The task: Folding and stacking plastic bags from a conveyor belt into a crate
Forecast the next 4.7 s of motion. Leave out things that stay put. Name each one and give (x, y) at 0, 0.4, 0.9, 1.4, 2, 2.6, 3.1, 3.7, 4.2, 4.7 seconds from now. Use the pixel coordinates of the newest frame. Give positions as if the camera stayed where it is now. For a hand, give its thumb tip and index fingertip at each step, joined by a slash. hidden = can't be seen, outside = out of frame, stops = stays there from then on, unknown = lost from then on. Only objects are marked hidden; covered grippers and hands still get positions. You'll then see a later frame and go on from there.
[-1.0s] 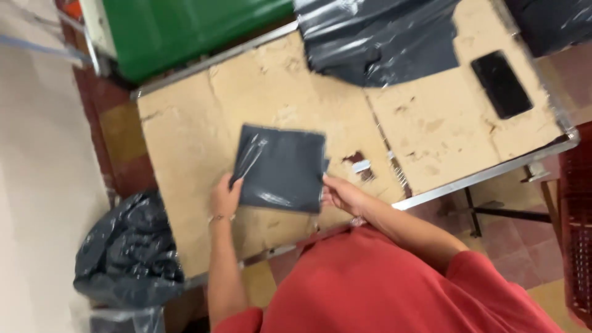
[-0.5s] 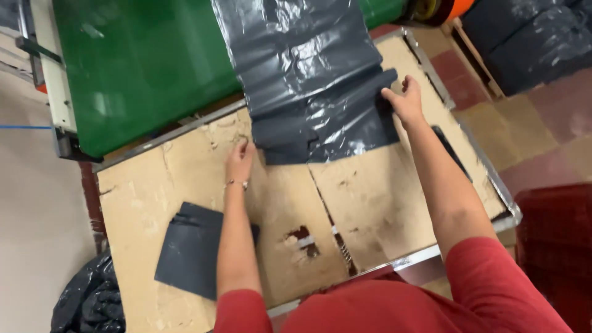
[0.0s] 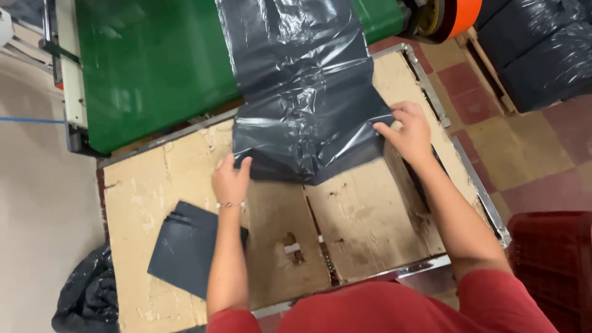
black plastic bag: (301, 79) (323, 176) (308, 256) (316, 147) (315, 125) (317, 150) (316, 175) (342, 207) (366, 193) (349, 221)
left hand: (249, 159)/(239, 166) (272, 242)/(266, 237) outside/(242, 329) (232, 140)/(233, 135) (252, 116)/(246, 119) (253, 122)/(289, 128) (268, 181)/(254, 170) (341, 212)/(341, 211) (326, 183)/(314, 186) (303, 243)/(297, 228)
right hand: (376, 124)/(390, 123) (402, 214)/(414, 211) (492, 313)/(491, 296) (406, 90)/(401, 84) (345, 55)/(364, 43) (355, 102)/(355, 95) (390, 202)/(378, 184) (341, 264)/(333, 245) (392, 219)/(380, 221) (371, 230)/(374, 224)

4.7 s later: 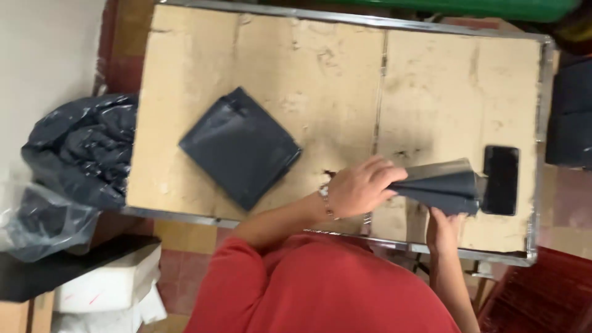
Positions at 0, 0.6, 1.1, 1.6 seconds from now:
black plastic bag: (437, 186) (347, 192) (249, 137) (243, 141)
left hand: (398, 187)/(404, 170) (205, 126)/(200, 123) (197, 105)/(206, 110) (206, 126)/(192, 112)
right hand: (426, 203)/(430, 199) (361, 206)/(364, 210) (271, 148)/(277, 149) (254, 173)/(269, 152)

